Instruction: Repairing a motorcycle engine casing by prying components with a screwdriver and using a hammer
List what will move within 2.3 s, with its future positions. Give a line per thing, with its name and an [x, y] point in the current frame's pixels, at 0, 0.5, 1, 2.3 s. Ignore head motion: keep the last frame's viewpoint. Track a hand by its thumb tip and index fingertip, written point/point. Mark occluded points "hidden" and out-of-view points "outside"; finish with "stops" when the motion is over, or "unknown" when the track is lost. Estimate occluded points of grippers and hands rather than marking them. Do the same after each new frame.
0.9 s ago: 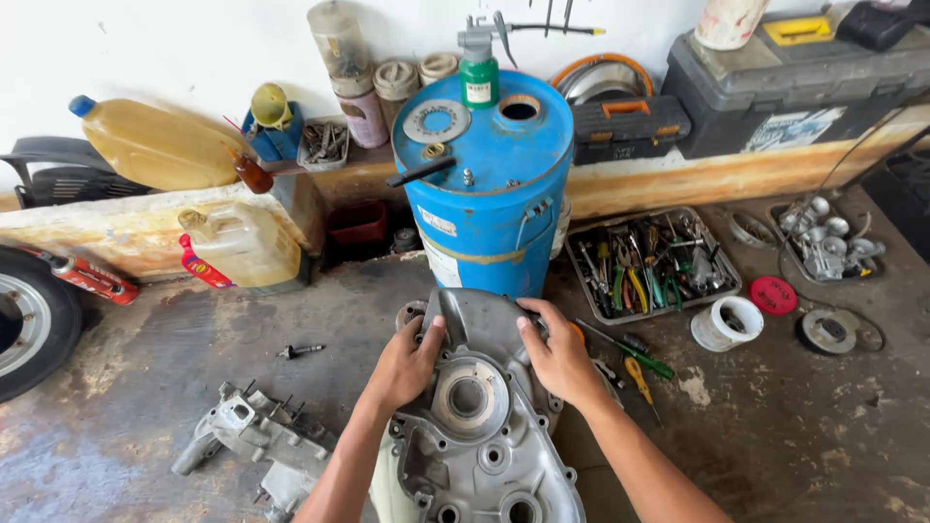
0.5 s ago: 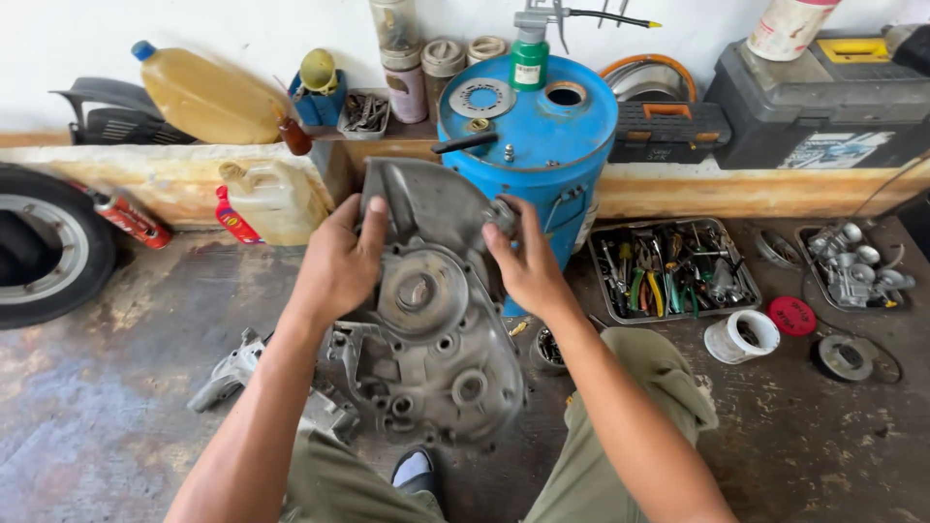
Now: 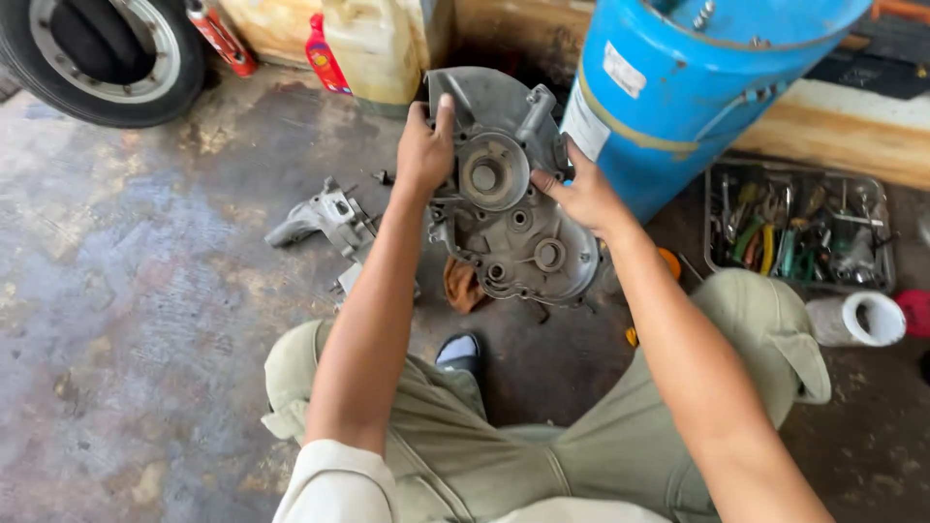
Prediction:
grey metal engine casing half: [509, 196] [505, 230] [511, 287] [512, 294]
left hand: [448, 96]/[436, 109] [458, 181]/[442, 175] [470, 246]/[461, 244] [483, 249]/[456, 243]
right hand: [537, 174]/[565, 137] [517, 214]/[554, 183] [525, 266]/[552, 242] [531, 248]/[537, 246]

